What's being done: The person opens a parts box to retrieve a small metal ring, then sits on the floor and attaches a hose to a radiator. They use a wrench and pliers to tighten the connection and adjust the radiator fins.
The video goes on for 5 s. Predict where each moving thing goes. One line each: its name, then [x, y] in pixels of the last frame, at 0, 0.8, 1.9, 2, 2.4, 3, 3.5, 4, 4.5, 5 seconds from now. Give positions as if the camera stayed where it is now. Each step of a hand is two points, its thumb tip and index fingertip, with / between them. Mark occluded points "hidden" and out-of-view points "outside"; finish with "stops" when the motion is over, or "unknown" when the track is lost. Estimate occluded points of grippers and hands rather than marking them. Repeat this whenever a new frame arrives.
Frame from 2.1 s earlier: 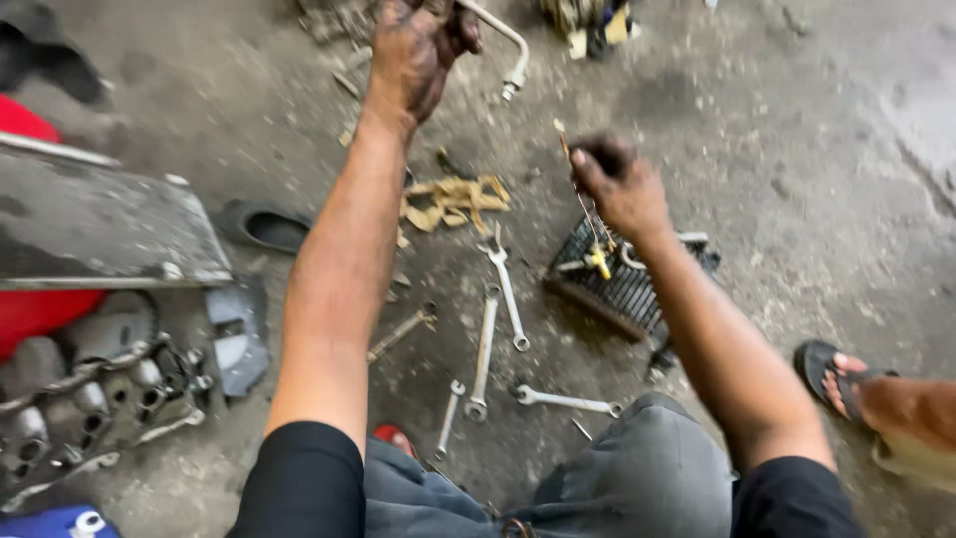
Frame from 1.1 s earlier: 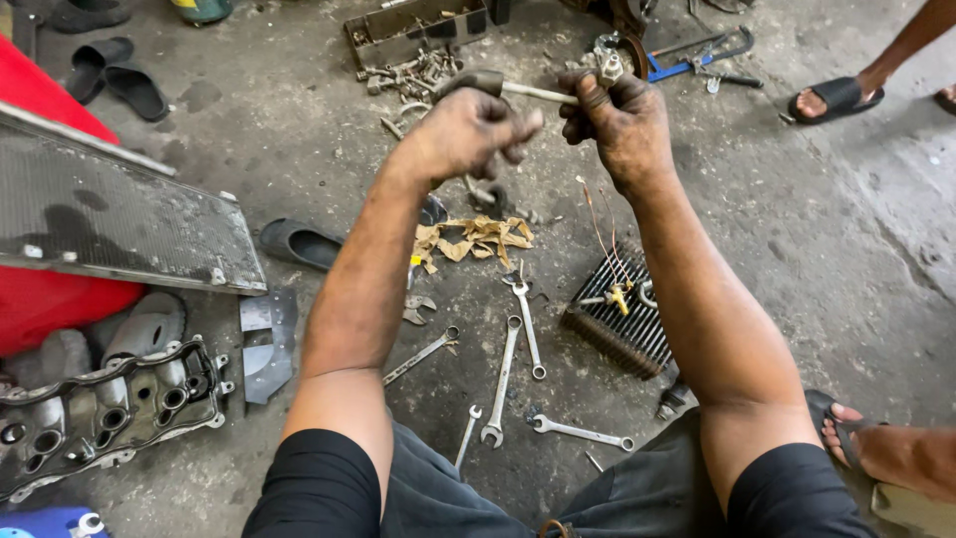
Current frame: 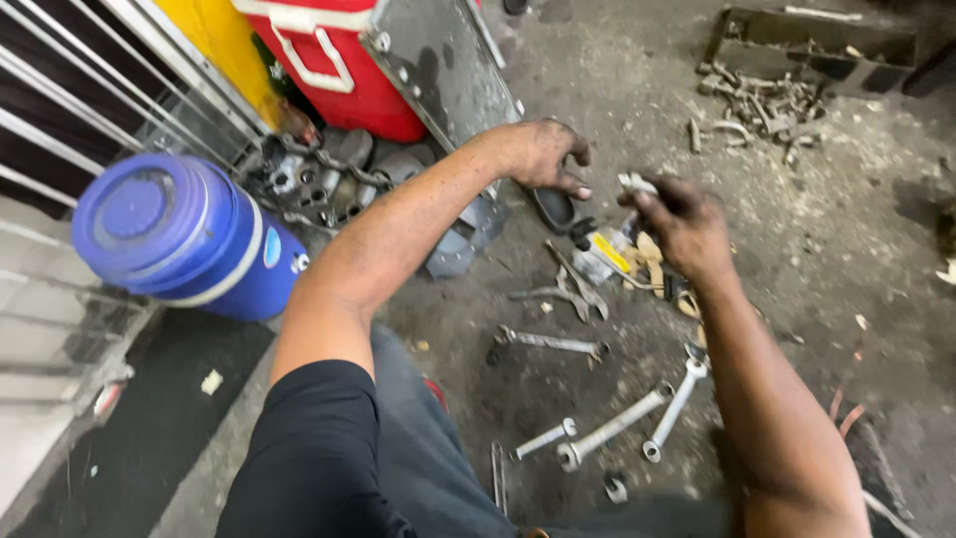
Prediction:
bent metal hose pipe with black sleeves: [595, 239] [549, 65] [563, 1] [566, 5] outside [539, 3] [505, 48] [488, 66] [481, 92] [466, 48]
left hand: [583, 200]/[581, 163] [420, 17]/[410, 12] outside outside outside outside outside outside [404, 1]/outside [402, 0]/outside
right hand: [640, 199]/[636, 180] outside outside outside outside outside outside [468, 40]/[472, 31] [448, 31]/[465, 22] [452, 8]/outside

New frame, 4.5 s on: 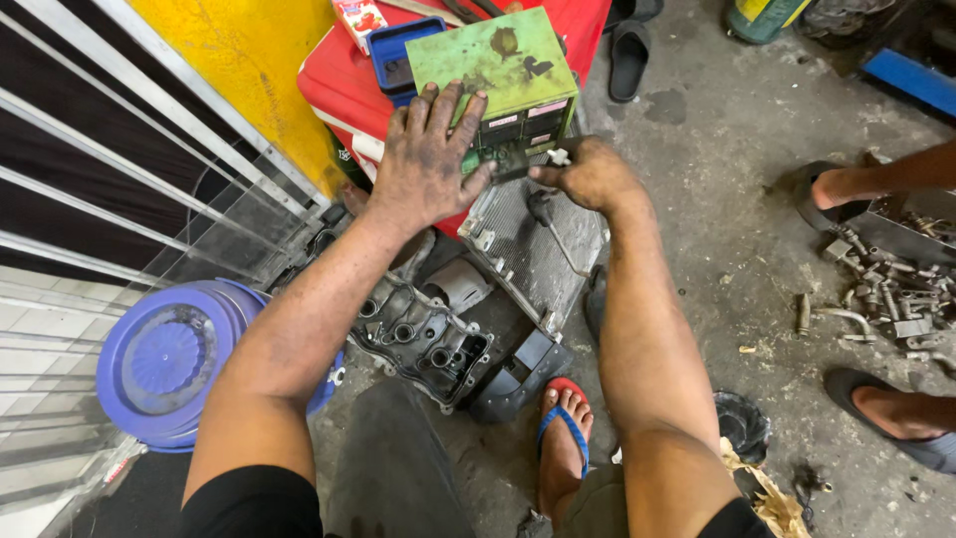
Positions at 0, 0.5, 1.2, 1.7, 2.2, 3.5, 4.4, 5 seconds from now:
bent metal hose pipe with black sleeves: [562, 248] [555, 209] [540, 172] [539, 182] [561, 236] [614, 206] [516, 280] [481, 287]
green parts box with small drawers: [493, 82] [478, 83] [485, 83] [474, 79] [464, 77] [475, 78] [363, 120] [336, 120]
left hand: [490, 163]/[476, 92] [488, 158]/[465, 84] [485, 149]/[468, 85] [477, 149]/[464, 86] [469, 149]/[454, 80] [473, 164]/[389, 74] [335, 206]/[260, 123] [232, 150]/[174, 69]
right hand: [535, 176]/[557, 158] [547, 162]/[543, 133] [542, 178]/[534, 152] [543, 183]/[542, 124] [550, 180]/[564, 154] [611, 162]/[621, 150] [530, 271]/[536, 226] [532, 252]/[543, 197]

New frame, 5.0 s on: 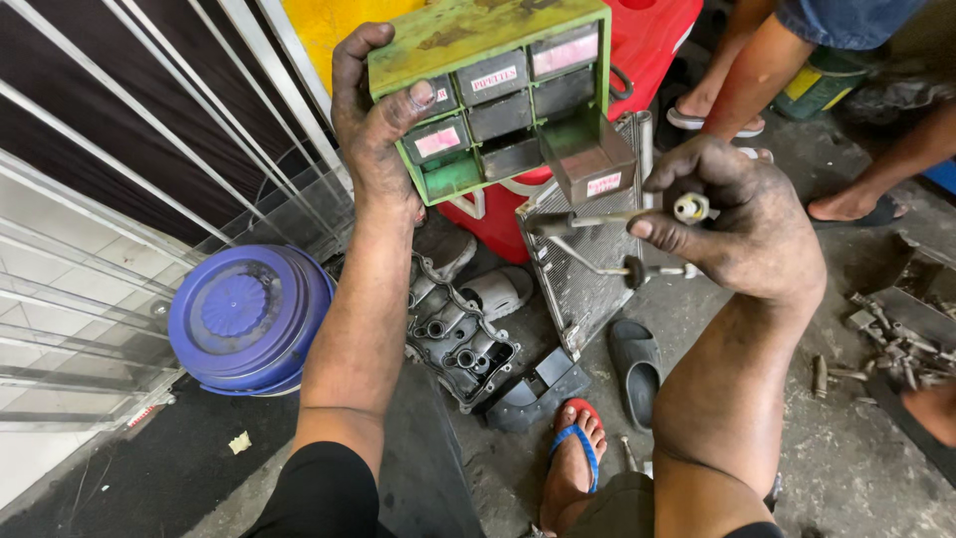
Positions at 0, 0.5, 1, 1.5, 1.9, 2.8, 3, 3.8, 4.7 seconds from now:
bent metal hose pipe with black sleeves: [580, 257] [609, 249] [573, 278] [500, 279] [493, 317] [511, 301] [537, 283] [567, 325] [582, 337]
green parts box with small drawers: [493, 97] [484, 90] [467, 103] [499, 124] [452, 103] [454, 118] [456, 138] [449, 148] [428, 155]
left hand: [423, 99]/[385, 33] [421, 129]/[376, 48] [427, 160]/[368, 89] [464, 198]/[404, 122] [437, 192]/[358, 120] [425, 197]/[360, 124] [427, 218]/[367, 141] [422, 240]/[364, 163] [395, 272]/[334, 176]
right hand: [634, 232]/[653, 187] [629, 199]/[629, 153] [614, 226]/[600, 185] [517, 272]/[470, 201] [523, 306]/[495, 273] [559, 235]/[545, 176] [577, 231]/[561, 176] [597, 270]/[586, 245] [635, 303]/[605, 272]

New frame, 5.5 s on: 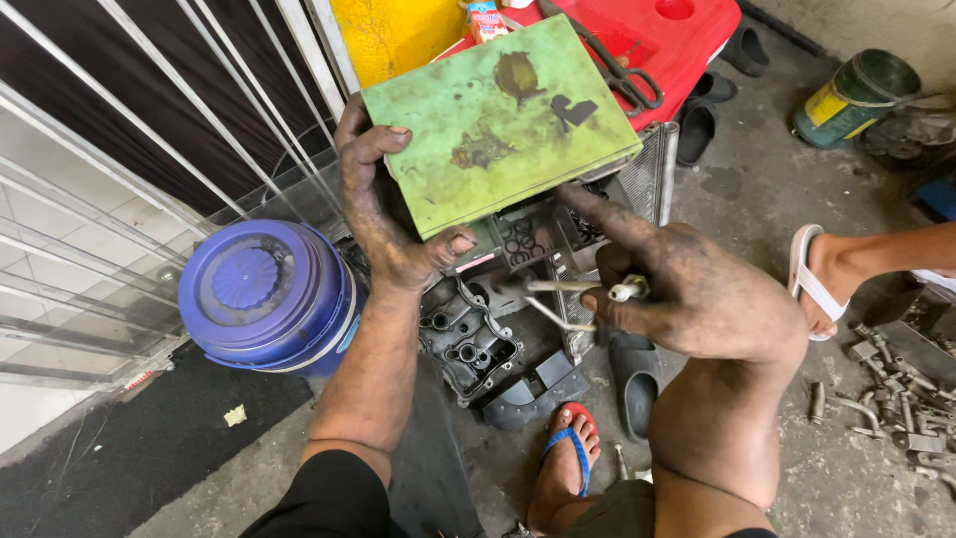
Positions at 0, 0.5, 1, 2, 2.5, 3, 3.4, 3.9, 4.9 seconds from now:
bent metal hose pipe with black sleeves: [551, 314] [564, 334] [566, 352] [559, 327] [663, 184] [654, 201] [701, 143] [630, 250] [686, 250]
green parts box with small drawers: [502, 138] [505, 148] [482, 142] [413, 143] [390, 158] [404, 158] [555, 135] [750, 82] [829, 85]
left hand: [474, 242]/[406, 149] [484, 259]/[414, 165] [461, 255]/[380, 156] [383, 232]/[312, 146] [329, 256]/[283, 163] [340, 243]/[300, 158] [458, 204]/[433, 108] [629, 31]/outside [669, 152]/[696, 81]
right hand: [599, 311]/[566, 189] [598, 311]/[571, 248] [610, 332]/[571, 295] [584, 315]/[571, 281] [711, 161]/[714, 158] [763, 146]/[760, 161] [731, 121]/[689, 129] [774, 107]/[730, 96] [836, 112]/[793, 78]

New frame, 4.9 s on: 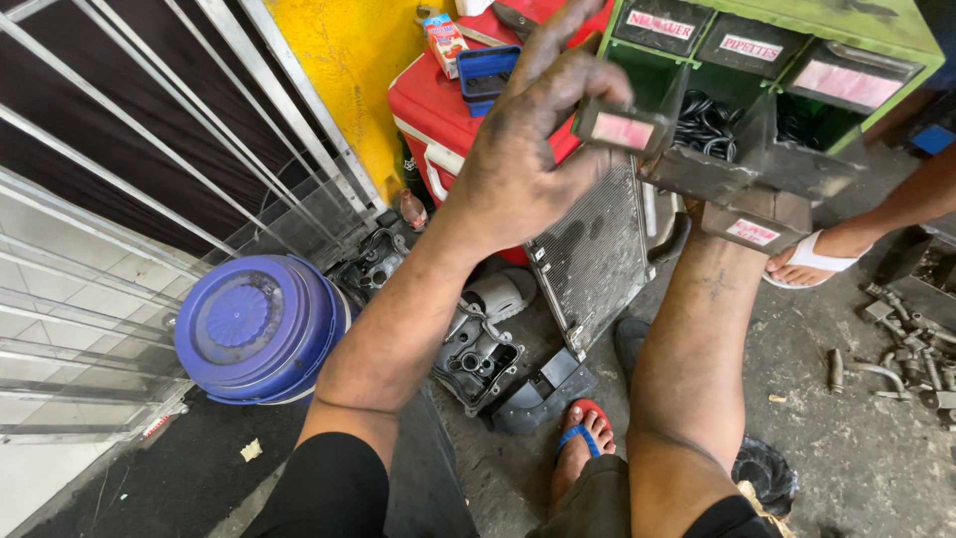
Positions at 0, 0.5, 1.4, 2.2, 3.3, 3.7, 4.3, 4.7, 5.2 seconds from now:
green parts box with small drawers: [765, 67] [712, 84] [628, 89] [733, 234] [775, 499] [754, 468] [743, 462] [789, 450] [792, 451]
left hand: [619, 153]/[626, 86] [596, 96]/[596, 106] [555, 63]/[556, 94] [627, 267]/[617, 234] [716, 495]/[704, 468] [688, 464]/[682, 435] [587, 388]/[655, 398] [589, 411]/[604, 379] [607, 381]/[602, 338]
right hand: [785, 89]/[741, 62] [789, 97]/[746, 64] [772, 88]/[731, 64] [916, 218]/[807, 187] outside/[801, 498] [846, 507]/[785, 471] [844, 492]/[796, 460] [874, 519]/[836, 467] [848, 535]/[829, 503]

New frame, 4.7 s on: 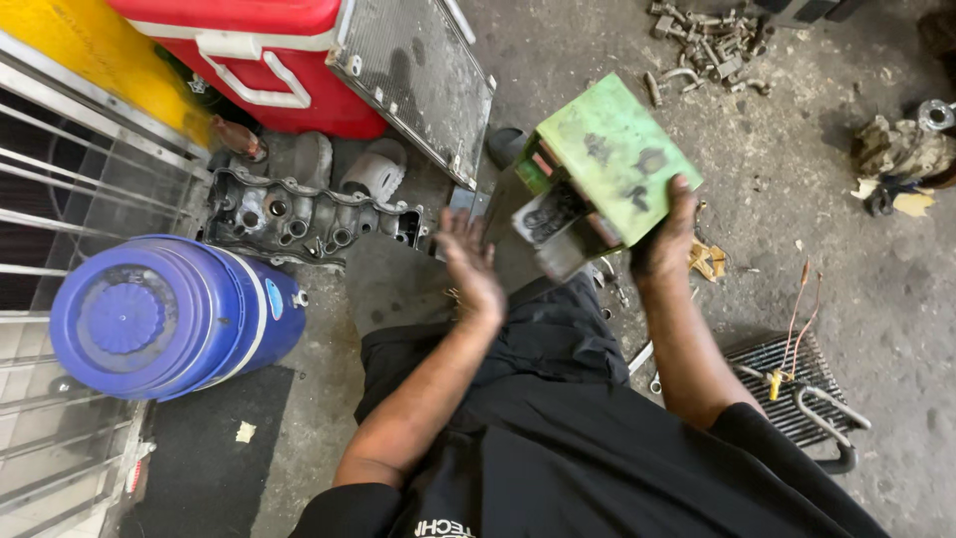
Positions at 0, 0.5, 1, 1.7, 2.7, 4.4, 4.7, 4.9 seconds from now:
green parts box with small drawers: [609, 167] [615, 169] [581, 198] [560, 229] [546, 241] outside outside hidden
left hand: [442, 233]/[452, 200] [444, 197]/[427, 162] [538, 187]/[514, 172] [488, 326]/[484, 297] [472, 317]/[468, 301] [194, 376]/[185, 381] [170, 266]/[158, 263] [271, 162]/[264, 154]
right hand: [675, 181]/[648, 161] [668, 207]/[657, 194] [635, 225]/[619, 204] [632, 227]/[606, 203] [610, 227]/[593, 203] outside unknown

